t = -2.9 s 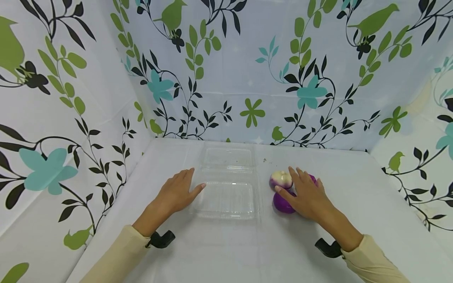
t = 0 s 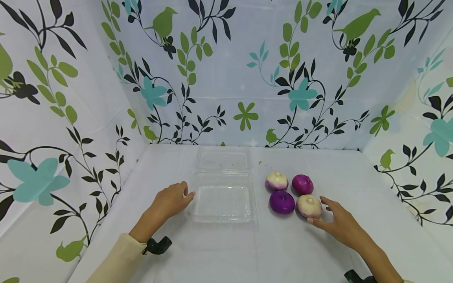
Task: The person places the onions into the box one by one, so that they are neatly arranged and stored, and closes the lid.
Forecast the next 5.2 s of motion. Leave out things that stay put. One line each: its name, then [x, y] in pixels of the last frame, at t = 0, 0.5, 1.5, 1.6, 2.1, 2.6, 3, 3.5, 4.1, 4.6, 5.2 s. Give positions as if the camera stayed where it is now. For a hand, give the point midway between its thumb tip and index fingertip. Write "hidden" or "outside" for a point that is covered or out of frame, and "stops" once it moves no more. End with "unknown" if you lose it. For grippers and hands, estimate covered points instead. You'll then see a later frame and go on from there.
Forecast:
white onion with purple base: [309, 207] [309, 207] [309, 206] [310, 206] [310, 204] [306, 193] [298, 188] [282, 185] [261, 183] [243, 181] [227, 185]
right hand: [310, 208] [310, 208] [310, 207] [310, 207] [312, 205] [307, 195] [299, 189] [284, 184] [262, 182] [244, 181] [228, 184]

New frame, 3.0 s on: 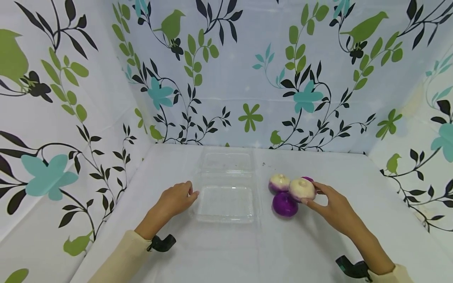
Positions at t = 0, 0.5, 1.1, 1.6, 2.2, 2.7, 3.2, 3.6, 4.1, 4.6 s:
white onion with purple base: [302, 190] [286, 186] [264, 184] [247, 182] [231, 185] [220, 187] [214, 190] [214, 191] [212, 191] [209, 191]
right hand: [303, 191] [288, 186] [266, 183] [248, 181] [231, 184] [220, 188] [214, 191] [213, 192] [211, 193] [209, 194]

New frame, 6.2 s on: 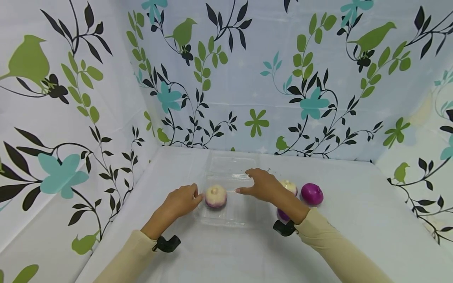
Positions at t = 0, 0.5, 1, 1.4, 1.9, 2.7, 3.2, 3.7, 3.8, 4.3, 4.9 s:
magenta onion: [312, 194] [312, 194] [312, 194] [312, 194] [312, 194] [313, 194] [313, 191] [314, 186] [312, 185] [301, 183] [276, 183]
right hand: [239, 182] [271, 175] [300, 177] [312, 188] [312, 196] [311, 196] [311, 194] [311, 188] [310, 187] [297, 184] [274, 184]

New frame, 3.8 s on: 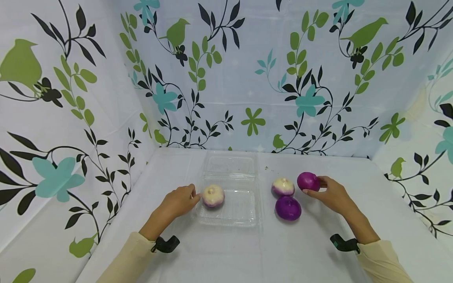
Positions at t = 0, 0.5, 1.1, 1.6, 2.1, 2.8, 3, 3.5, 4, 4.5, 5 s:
magenta onion: [308, 182] [297, 181] [273, 181] [252, 185] [243, 190] [240, 193] [238, 194] stops
right hand: [306, 184] [294, 182] [271, 182] [250, 186] [241, 192] [237, 196] [236, 198] [235, 198] [236, 197] [247, 183] [267, 176]

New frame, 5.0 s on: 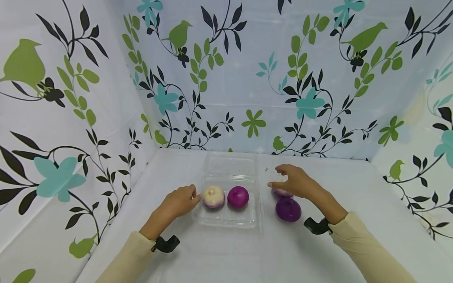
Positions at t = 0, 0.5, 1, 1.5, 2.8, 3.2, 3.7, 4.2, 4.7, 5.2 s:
dark purple onion: [288, 209] [288, 209] [288, 209] [290, 210] [285, 200] [272, 196] [253, 198] [232, 202] [219, 206] [215, 206]
right hand: [268, 178] [287, 194] [291, 208] [288, 211] [284, 200] [271, 197] [253, 199] [232, 202] [218, 207] [213, 207]

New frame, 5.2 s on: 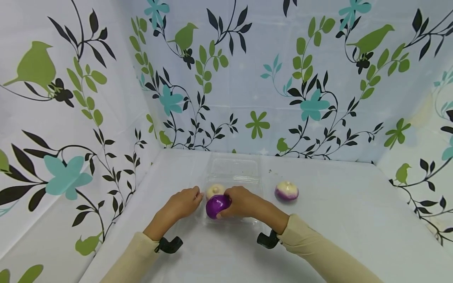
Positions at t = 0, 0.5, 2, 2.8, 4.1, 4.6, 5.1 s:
white onion with purple base: [287, 192] [287, 192] [287, 192] [287, 192] [286, 191] [283, 187] [275, 187]
right hand: [217, 208] [214, 209] [283, 181] [288, 191] [286, 192] [282, 188] [274, 188]

